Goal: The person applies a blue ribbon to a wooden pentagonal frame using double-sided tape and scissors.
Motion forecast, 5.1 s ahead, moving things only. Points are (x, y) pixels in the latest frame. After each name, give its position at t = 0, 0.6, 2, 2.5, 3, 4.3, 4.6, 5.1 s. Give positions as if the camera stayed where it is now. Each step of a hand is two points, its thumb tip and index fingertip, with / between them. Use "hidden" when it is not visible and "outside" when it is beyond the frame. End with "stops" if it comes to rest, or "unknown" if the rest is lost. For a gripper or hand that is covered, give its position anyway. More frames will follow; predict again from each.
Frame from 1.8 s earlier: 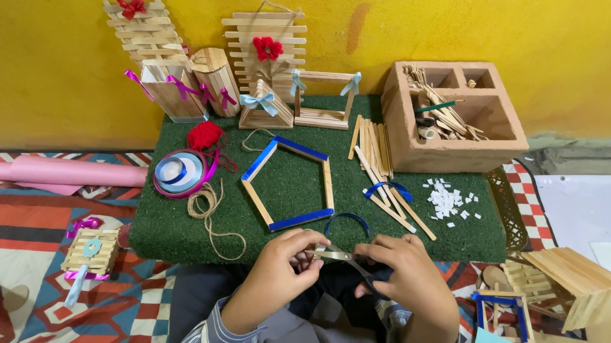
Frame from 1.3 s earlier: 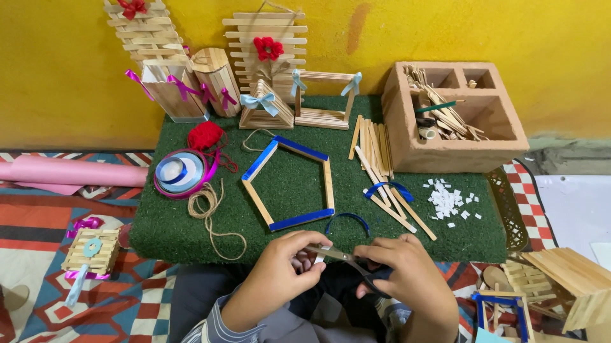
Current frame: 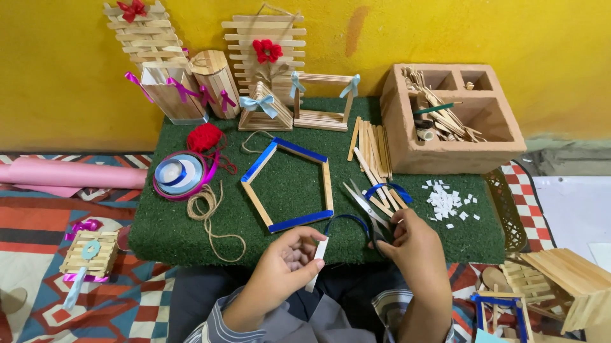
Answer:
white double-sided tape roll: (316, 264) (338, 269) (236, 208) stops
blue ribbon strip: (347, 215) (347, 215) (344, 222) (330, 241) (334, 261) (341, 234) (330, 262) (342, 238)
left hand: (320, 269)/(323, 242) (340, 282)/(344, 240) (265, 227)/(260, 201) (320, 235)/(325, 228) (333, 240)/(332, 233) (338, 239)/(341, 234) (330, 235)/(333, 233) (342, 243)/(342, 242)
right hand: (376, 250)/(392, 225) (346, 248)/(352, 244) (360, 231)/(373, 212) (334, 256)/(341, 232) (344, 243)/(345, 240) (342, 239)/(346, 238) (340, 243)/(350, 241) (347, 242)/(348, 239)

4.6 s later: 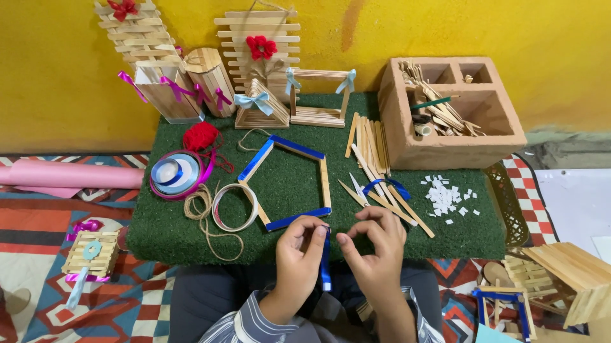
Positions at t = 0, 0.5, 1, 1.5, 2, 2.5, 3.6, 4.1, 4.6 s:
black-handled scissors: (366, 202) (366, 202) (366, 202) (366, 202) (366, 202) (369, 208) (346, 259) (344, 254) (345, 249)
blue ribbon strip: (326, 260) (337, 236) (335, 236) (334, 235) (319, 279) (316, 256) (311, 251) (315, 254) (329, 215)
left hand: (325, 232)/(328, 230) (337, 241)/(337, 240) (336, 242)/(338, 235) (336, 241)/(337, 240) (328, 236)/(331, 229) (320, 227)/(324, 224) (326, 216)/(325, 214) (331, 224)/(330, 218) (332, 224)/(331, 219)
right hand: (335, 240)/(346, 238) (342, 240)/(343, 237) (344, 236)/(344, 233) (342, 238)/(341, 231) (386, 220)/(395, 210) (369, 236)/(385, 214) (324, 274)/(337, 238) (323, 275)/(331, 242) (322, 272)/(337, 250)

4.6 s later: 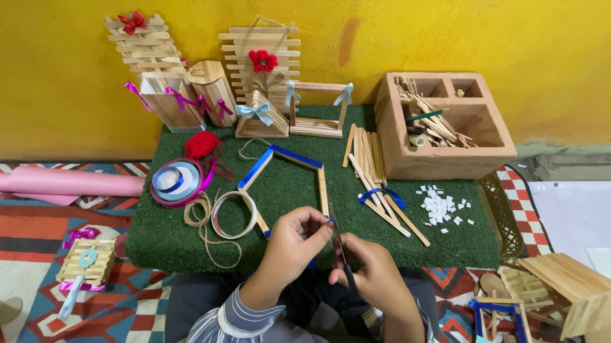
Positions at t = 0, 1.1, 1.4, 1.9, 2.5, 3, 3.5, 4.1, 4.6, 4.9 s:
right hand: (321, 280)/(335, 259) (327, 283)/(339, 258) (327, 281)/(345, 260) (330, 286)/(342, 261) (326, 288)/(344, 263) (332, 287)/(341, 260) (326, 288)/(343, 266) (330, 287)/(339, 262) (328, 290)/(338, 264) (325, 284)/(342, 264)

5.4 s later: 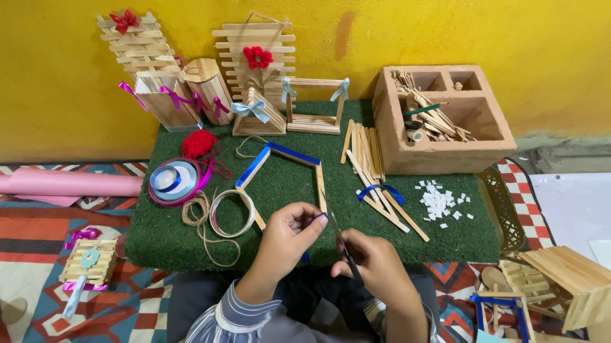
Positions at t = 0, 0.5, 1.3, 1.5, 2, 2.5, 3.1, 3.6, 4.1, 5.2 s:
black-handled scissors: (345, 249) (359, 221) (353, 213) stops
blue ribbon strip: (316, 218) (325, 223) (343, 236) (339, 234) (327, 248) (331, 251) (340, 243) stops
left hand: (324, 224)/(324, 219) (322, 228)/(325, 216) (340, 245)/(342, 239) (337, 242)/(340, 237) (340, 252)/(343, 245) (341, 256)/(346, 251) (336, 249)/(337, 243) (338, 247)/(338, 242) (332, 245)/(344, 235) (343, 252)/(345, 240)
right hand: (326, 276)/(341, 256) (358, 251)/(377, 231) (352, 239)/(354, 231) (347, 241)/(350, 233) (350, 247)/(350, 246) (356, 246)/(351, 249) (349, 248)/(352, 244) (345, 245)/(349, 236) stops

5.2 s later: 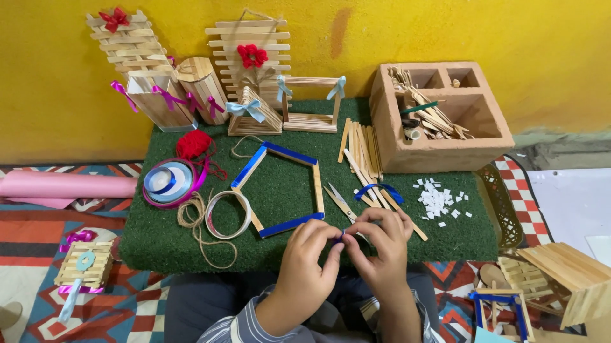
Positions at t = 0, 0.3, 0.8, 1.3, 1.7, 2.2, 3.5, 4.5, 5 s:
blue ribbon strip: (337, 239) (339, 235) (337, 237) (341, 244) (340, 245) (341, 244) (321, 241) (298, 208) (326, 220)
left hand: (340, 249)/(341, 237) (338, 242)/(339, 239) (337, 244)/(339, 238) (336, 251)/(339, 245) (338, 251)/(339, 245) (338, 251)/(341, 245) (333, 242)/(334, 236) (294, 193)/(291, 189) (313, 218)/(308, 210)
right hand: (343, 240)/(347, 235) (345, 240)/(347, 236) (342, 239)/(343, 235) (347, 248)/(347, 248) (348, 248)/(347, 249) (348, 246)/(347, 248) (338, 241)/(339, 236) (446, 209)/(446, 203) (341, 232)/(344, 215)

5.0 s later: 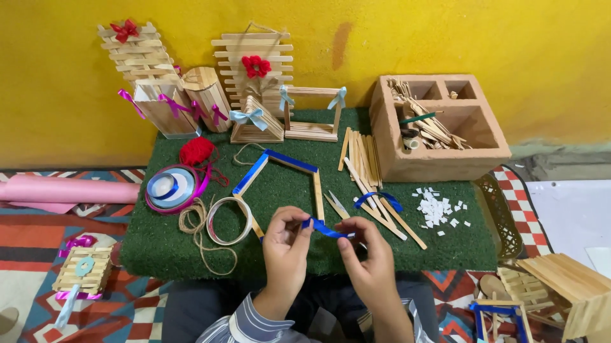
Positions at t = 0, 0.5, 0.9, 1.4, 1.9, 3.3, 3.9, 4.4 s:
blue ribbon strip: (326, 229) (300, 249) (300, 246) (299, 254) (305, 255) (302, 254) stops
left hand: (312, 227)/(308, 219) (331, 239)/(328, 238) (330, 240)/(324, 233) (329, 240)/(323, 236) stops
right hand: (340, 241)/(343, 224) (337, 241)/(343, 232) (340, 242)/(344, 235) (336, 240)/(341, 232) (338, 243)/(339, 237) stops

